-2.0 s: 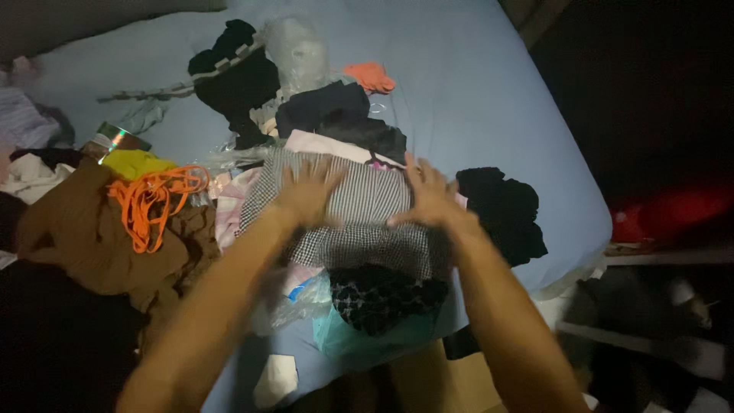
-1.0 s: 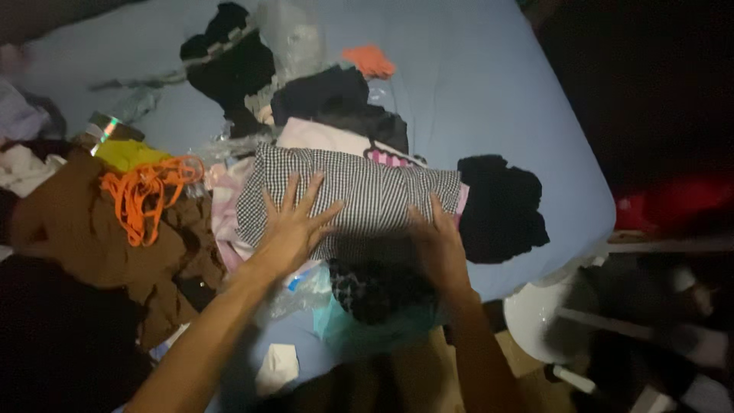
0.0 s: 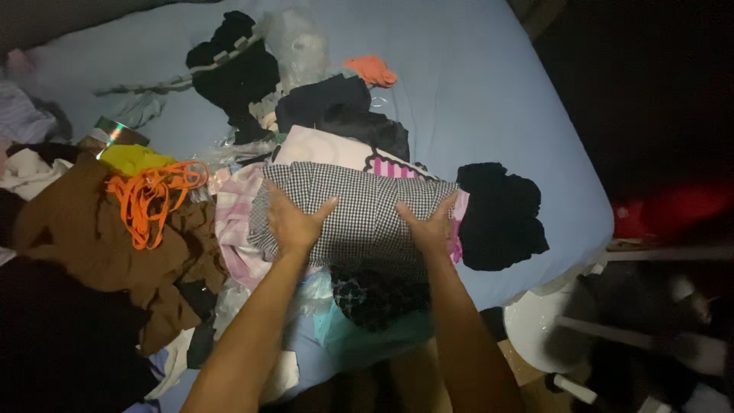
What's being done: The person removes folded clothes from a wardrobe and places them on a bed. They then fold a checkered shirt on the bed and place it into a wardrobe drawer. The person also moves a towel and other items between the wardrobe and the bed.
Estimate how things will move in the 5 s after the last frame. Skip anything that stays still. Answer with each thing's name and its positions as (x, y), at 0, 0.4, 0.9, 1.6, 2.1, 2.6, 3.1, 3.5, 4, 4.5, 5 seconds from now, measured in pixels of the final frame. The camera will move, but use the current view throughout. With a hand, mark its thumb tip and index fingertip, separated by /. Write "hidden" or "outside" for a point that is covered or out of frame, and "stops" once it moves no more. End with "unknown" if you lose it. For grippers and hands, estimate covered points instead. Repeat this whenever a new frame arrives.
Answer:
black-and-white checkered shirt: (358, 215) (365, 222) (363, 229) (442, 295) outside outside outside outside outside outside outside
left hand: (336, 199)/(262, 180) (330, 205)/(293, 198) (324, 210)/(310, 199) (416, 249)/(388, 178) (553, 405)/(555, 323) outside outside outside outside outside outside
right hand: (399, 207)/(459, 196) (388, 220)/(456, 198) (390, 226)/(463, 194) (488, 296)/(583, 295) outside outside outside outside outside outside outside

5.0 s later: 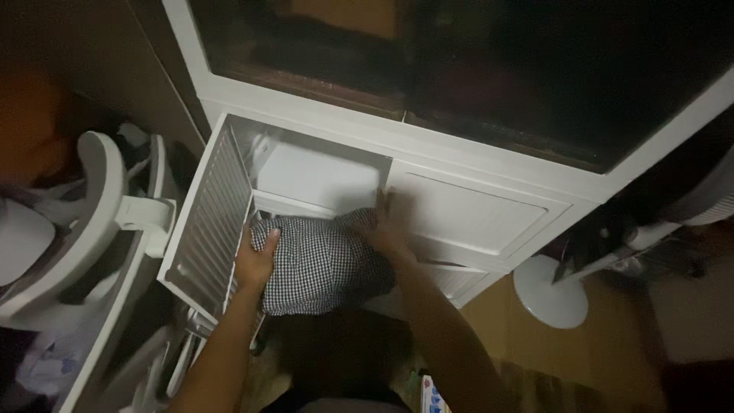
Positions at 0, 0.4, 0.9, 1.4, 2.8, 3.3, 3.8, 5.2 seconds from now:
black-and-white checkered shirt: (321, 263) (318, 249) (310, 243) (306, 240) (320, 197) (325, 184) (329, 173) (313, 212)
white cabinet door with wooden handle: (468, 215) (468, 215) (465, 203) (473, 210) (519, 255) stops
left hand: (278, 231)/(245, 221) (277, 211)/(249, 204) (271, 203)/(247, 195) (266, 199)/(245, 188) (280, 156)/(259, 162) (291, 141)/(270, 149) (307, 144)/(271, 139) (279, 276)/(231, 263)
right hand: (348, 225)/(386, 187) (340, 211)/(389, 176) (338, 200)/(383, 170) (339, 210)/(378, 193) (350, 196)/(391, 163) (351, 191)/(387, 152) (349, 179)/(377, 153) (327, 273)/(361, 238)

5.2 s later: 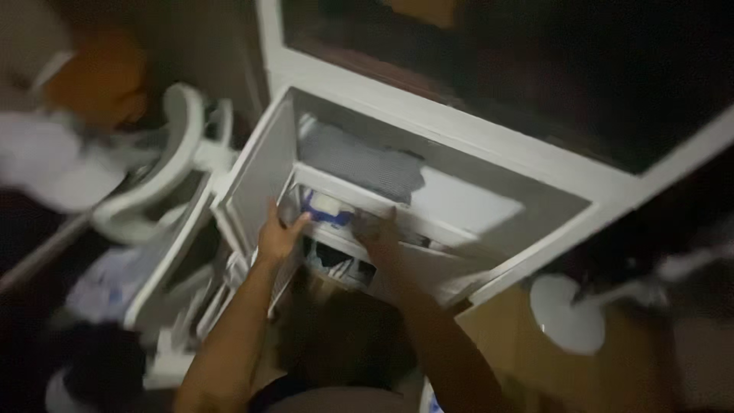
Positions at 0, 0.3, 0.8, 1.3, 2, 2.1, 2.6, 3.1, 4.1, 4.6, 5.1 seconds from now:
left hand: (310, 213)/(270, 195) (275, 289)/(220, 265) outside outside unknown
right hand: (352, 223)/(390, 201) (324, 280)/(368, 239) outside/(197, 383) outside outside outside outside outside outside outside outside

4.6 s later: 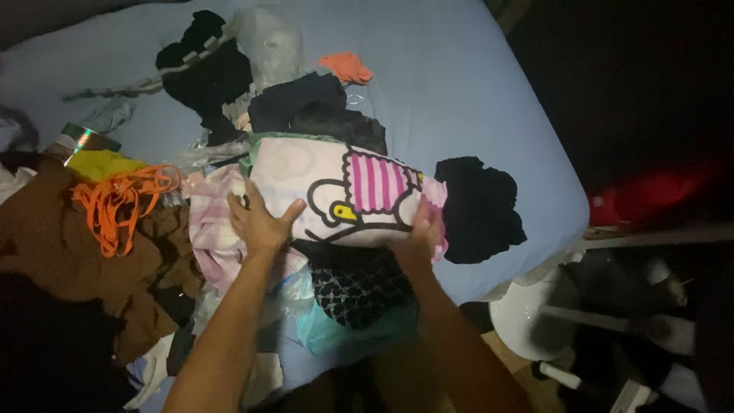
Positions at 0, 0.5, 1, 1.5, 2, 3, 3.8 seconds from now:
pink and white cartoon towel: (342, 195) (346, 208) (348, 211) (338, 249) (360, 256) outside outside
left hand: (304, 203)/(245, 179) (301, 207)/(237, 194) (296, 204)/(245, 190) (281, 250)/(251, 261) (308, 273)/(263, 229) outside/(532, 368) outside
right hand: (375, 235)/(425, 197) (395, 220)/(449, 212) (406, 218)/(443, 194) (400, 261)/(431, 236) (431, 291)/(471, 260) outside outside

